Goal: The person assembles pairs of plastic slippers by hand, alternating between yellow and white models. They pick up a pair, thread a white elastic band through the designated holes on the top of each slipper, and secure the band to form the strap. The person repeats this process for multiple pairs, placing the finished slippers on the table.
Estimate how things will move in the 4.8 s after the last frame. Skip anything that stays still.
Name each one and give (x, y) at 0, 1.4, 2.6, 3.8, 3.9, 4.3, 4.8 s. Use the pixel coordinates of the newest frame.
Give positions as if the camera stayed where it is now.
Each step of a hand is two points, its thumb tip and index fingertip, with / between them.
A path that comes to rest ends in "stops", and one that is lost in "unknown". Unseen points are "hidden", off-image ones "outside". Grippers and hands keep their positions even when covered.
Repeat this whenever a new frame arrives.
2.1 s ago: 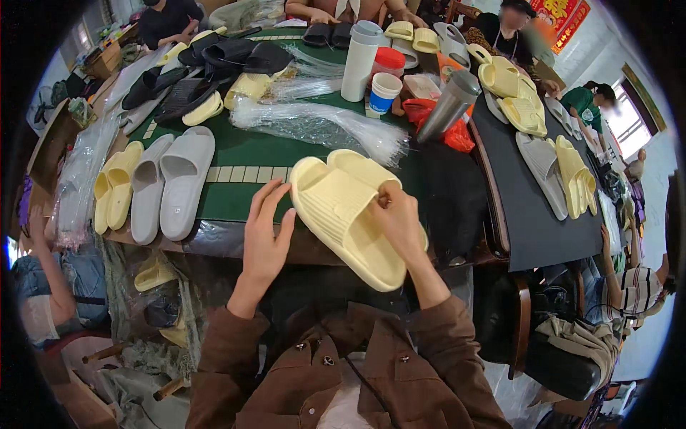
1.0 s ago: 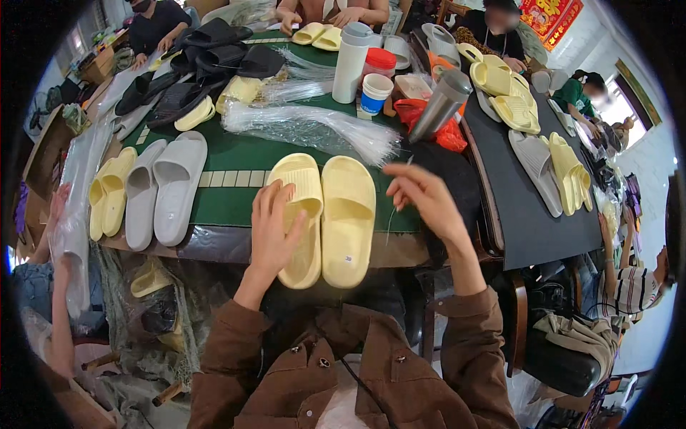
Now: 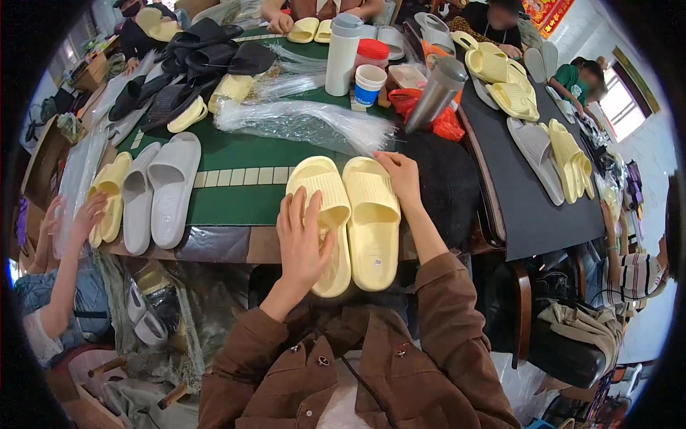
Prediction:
thin clear plastic tie: (372, 156) (319, 251) (352, 249) (356, 247) (357, 248) hidden hidden
left hand: (326, 230)/(317, 194) (309, 200)/(325, 192) (341, 260)/(352, 253) (320, 257)/(322, 235) (318, 256)/(315, 231) (352, 246)/(325, 207) (352, 218)/(340, 208)
right hand: (380, 155)/(377, 154) (342, 298)/(322, 295) (357, 245)/(348, 243) (386, 237)/(378, 229) (385, 240)/(378, 232) (365, 224)/(364, 211) (352, 213)/(353, 209)

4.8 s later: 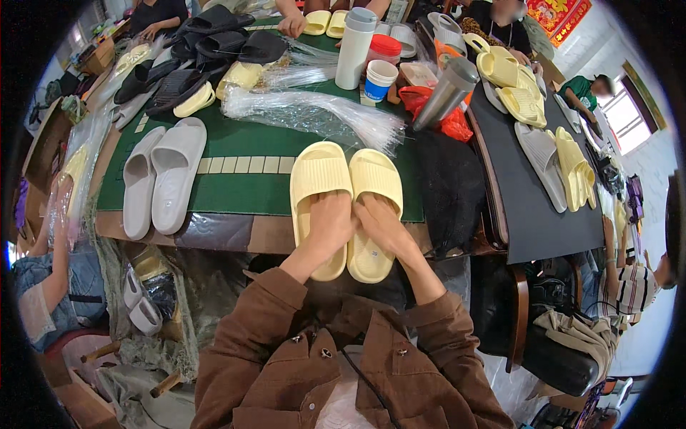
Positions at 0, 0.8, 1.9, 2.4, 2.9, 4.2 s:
left hand: (356, 212)/(345, 201) (364, 212)/(347, 212) (363, 211)/(349, 209) (365, 218)/(348, 208) (346, 145)/(348, 135) (343, 148)/(341, 148)
right hand: (356, 207)/(358, 203) (391, 155)/(385, 152) (363, 158)/(362, 147) (373, 142)/(368, 141) (356, 147)/(350, 142) (358, 151)/(356, 146)

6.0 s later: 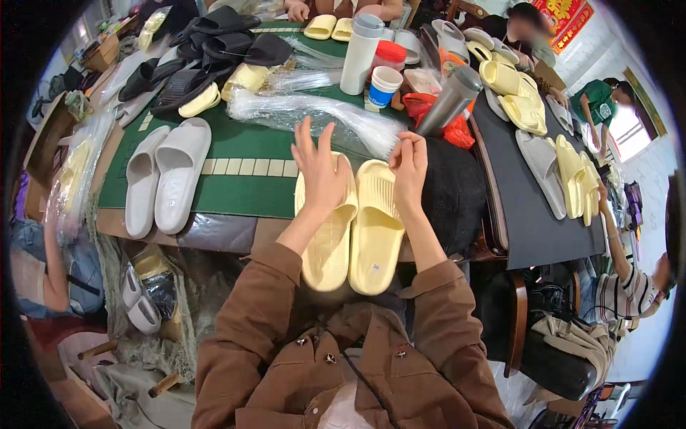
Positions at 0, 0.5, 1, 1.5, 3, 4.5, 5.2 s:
yellow slipper: (327, 223) (327, 223) (327, 223) (327, 223) (254, 192) (149, 178) (149, 178)
yellow slipper with size sticker: (377, 225) (377, 225) (377, 225) (377, 225) (309, 205) (183, 170) (183, 170)
light grey slipper: (540, 171) (540, 171) (514, 157) (506, 178) (518, 183) (295, 220) (281, 217)
light grey slipper with size sticker: hidden hidden hidden (518, 139) (518, 139) (360, 190) (360, 217)
thin clear plastic tie: (375, 161) (431, 191) hidden hidden hidden hidden hidden
left hand: (340, 157)/(333, 127) (334, 160)/(337, 133) (337, 158)/(347, 146) (338, 158)/(349, 148) (287, 214)/(284, 189) (286, 194)/(279, 169) (306, 190)/(310, 164)
right hand: (404, 140)/(398, 136) (477, 159)/(467, 156) (525, 168)/(529, 170) (522, 178)/(519, 181) (534, 171)/(531, 165) (350, 193)/(348, 177) (373, 172)/(365, 154)

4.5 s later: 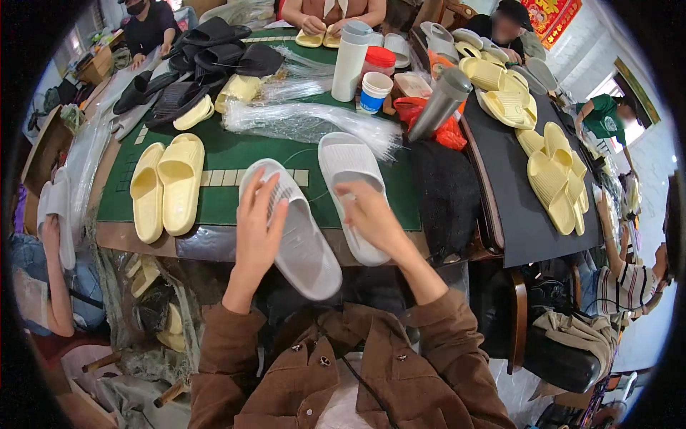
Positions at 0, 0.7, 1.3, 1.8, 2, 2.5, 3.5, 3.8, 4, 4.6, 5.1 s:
light grey slipper: (292, 228) (278, 226) (298, 238) (297, 238) (296, 239) (302, 236) stops
light grey slipper with size sticker: (355, 196) (357, 223) stops
thin clear plastic tie: hidden hidden hidden hidden hidden hidden hidden hidden (379, 151) (338, 200) (296, 237)
left hand: (282, 203)/(274, 178) (301, 198)/(304, 173) (328, 219)/(334, 192) (328, 220)/(333, 192) (327, 219)/(334, 192) (331, 216)/(337, 191) (333, 217)/(338, 191) (334, 217)/(339, 193) (333, 216)/(341, 193) (315, 200)/(317, 174) (274, 204)/(291, 200)
right hand: (345, 199)/(342, 184) (367, 178)/(358, 161) (422, 137)/(412, 129) (379, 152)/(380, 149) (378, 155)/(375, 150) (376, 156)/(373, 151) (384, 156)/(379, 154) (383, 156)/(378, 155) (386, 155)/(379, 155) (356, 205)/(354, 199) (382, 295)/(375, 304)

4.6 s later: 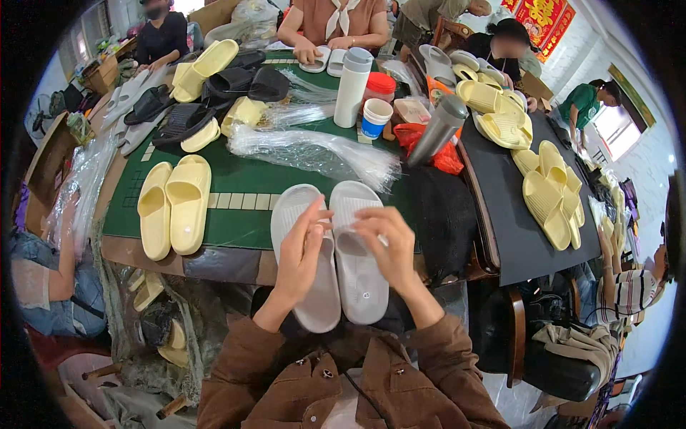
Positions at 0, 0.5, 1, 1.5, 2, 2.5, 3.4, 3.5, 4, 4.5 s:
thin clear plastic tie: (341, 226) (302, 261) (341, 262) (337, 276) (330, 266) (332, 264) (339, 245) (338, 238) (333, 207) (329, 180)
left hand: (319, 227)/(321, 201) (281, 229)/(297, 226) (333, 304)/(346, 304) (326, 294)/(337, 290) (311, 281)/(312, 264) (317, 284)/(309, 258) (347, 259)/(326, 237) (345, 252)/(327, 243) (348, 240)/(327, 240) (347, 239)/(329, 243)
right hand: (358, 231)/(356, 225) (383, 315)/(376, 323) (357, 255)/(345, 261) (345, 263)/(335, 265) (365, 268)/(359, 239) (364, 264)/(354, 261) (354, 248)/(343, 241) (358, 254)/(349, 243) (381, 201)/(374, 196) (342, 185)/(351, 184)

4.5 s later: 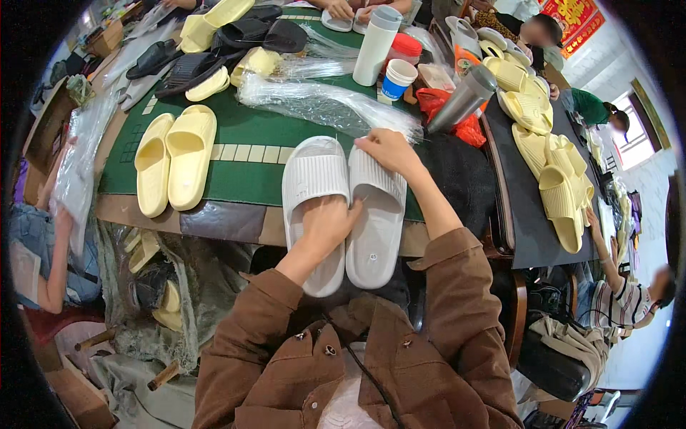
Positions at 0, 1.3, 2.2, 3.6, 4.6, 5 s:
thin clear plastic tie: (345, 137) (346, 130) (351, 127) (351, 133) (446, 167) hidden
left hand: (360, 201)/(340, 204) (345, 146)/(341, 133) (352, 139)/(349, 134) (347, 138)/(348, 135) (339, 142)/(341, 139) (342, 135)/(346, 131)
right hand: (358, 143)/(368, 143) (355, 128)/(349, 131) (358, 133)/(353, 123) (358, 137)/(355, 130) (508, 152)/(499, 145) (568, 225)/(583, 211)

